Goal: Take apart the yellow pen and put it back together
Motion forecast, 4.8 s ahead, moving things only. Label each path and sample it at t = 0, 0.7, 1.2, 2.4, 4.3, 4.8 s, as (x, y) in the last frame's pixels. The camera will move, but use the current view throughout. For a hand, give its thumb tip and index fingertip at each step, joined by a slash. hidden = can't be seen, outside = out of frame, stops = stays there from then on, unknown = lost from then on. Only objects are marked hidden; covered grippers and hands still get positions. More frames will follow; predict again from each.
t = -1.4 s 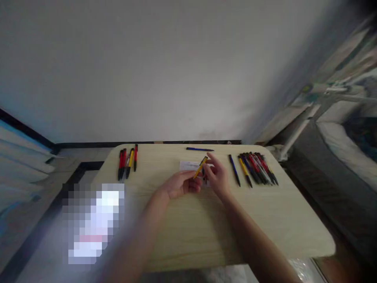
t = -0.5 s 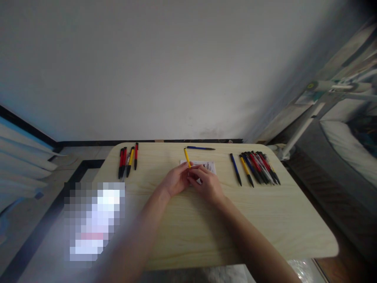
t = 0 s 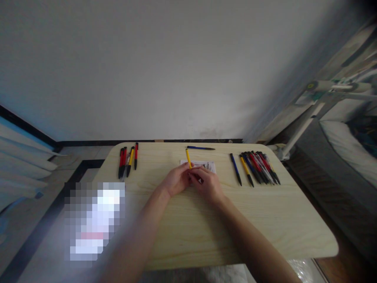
yellow pen barrel: (188, 158) (186, 158) (187, 159) (203, 166) (213, 177) (213, 177)
left hand: (190, 165)/(194, 165) (187, 164)/(191, 165) (189, 165)/(191, 166) (197, 173)/(201, 175) (121, 197)/(105, 190) (132, 181)/(130, 178)
right hand: (193, 177)/(188, 173) (218, 160)/(216, 161) (213, 169)/(212, 171) (209, 163)/(209, 163) (214, 165)/(216, 169) (214, 164)/(216, 169)

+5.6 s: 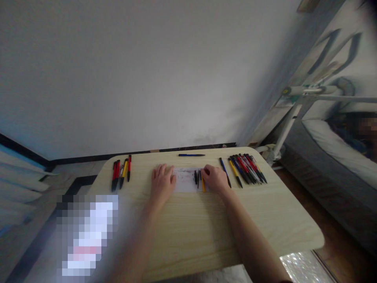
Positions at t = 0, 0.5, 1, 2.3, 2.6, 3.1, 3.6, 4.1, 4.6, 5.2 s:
yellow pen barrel: (203, 182) (203, 182) (203, 182) (203, 182) (203, 182) (205, 180) (206, 181) (203, 182) (188, 177) (172, 172)
left hand: (175, 176)/(174, 168) (175, 176)/(174, 169) (175, 176)/(174, 170) (175, 176)/(173, 171) (173, 174)/(173, 171) (172, 173)/(171, 175) (185, 172)/(185, 175) (182, 175)/(184, 176) (187, 178)/(191, 181) (172, 169)/(174, 163)
right hand: (203, 170)/(206, 174) (201, 171)/(205, 175) (202, 171)/(205, 175) (201, 171)/(205, 174) (201, 172)/(205, 175) (203, 172)/(205, 170) (203, 172)/(204, 169) (203, 172)/(204, 172) (191, 165)/(189, 164) (202, 175)/(201, 174)

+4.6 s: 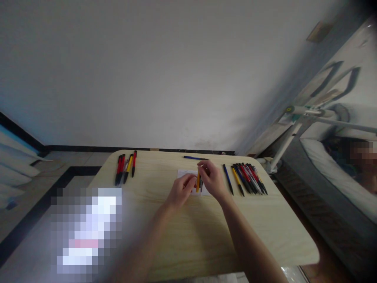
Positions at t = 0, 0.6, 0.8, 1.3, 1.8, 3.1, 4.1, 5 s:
yellow pen barrel: (199, 179) (182, 173) (181, 171) (179, 172) (176, 162) (179, 159) (185, 159) (190, 162)
left hand: (195, 180)/(198, 184) (181, 169)/(182, 164) (181, 168)/(182, 163) (179, 168)/(179, 165) (175, 160)/(177, 158) (176, 157)/(176, 159) (181, 160)/(181, 160) (187, 162)/(185, 162)
right hand: (201, 168)/(197, 167) (207, 179)/(206, 178) (206, 184)/(205, 182) (206, 184)/(204, 183) (206, 172)/(207, 172) (212, 160)/(210, 156) (201, 161)/(202, 160) (202, 163)/(201, 162)

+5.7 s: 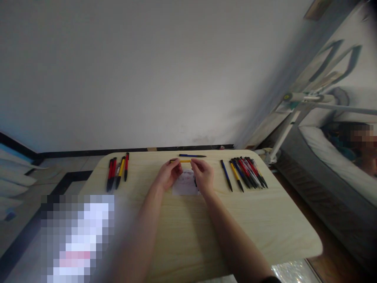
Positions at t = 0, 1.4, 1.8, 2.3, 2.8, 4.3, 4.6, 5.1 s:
yellow pen barrel: (183, 161) (171, 160) (172, 160) (174, 160) (174, 160) (183, 162) (186, 163) (188, 165)
left hand: (180, 161)/(179, 161) (168, 156)/(170, 159) (169, 155)/(172, 159) (170, 156)/(172, 160) (170, 157)/(173, 160) (178, 161)/(180, 161) (182, 163)/(183, 163) (185, 165)/(186, 164)
right hand: (193, 163)/(191, 161) (200, 181)/(197, 174) (200, 182)/(196, 175) (201, 182)/(200, 179) (202, 180)/(200, 179) (205, 170)/(206, 169) stops

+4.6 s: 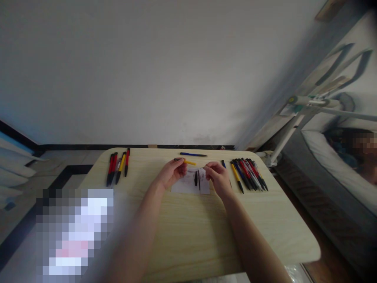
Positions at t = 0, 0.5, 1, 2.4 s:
right hand: (206, 168)/(208, 168) (204, 169)/(206, 169) (198, 174)/(201, 173) (202, 178)/(201, 175)

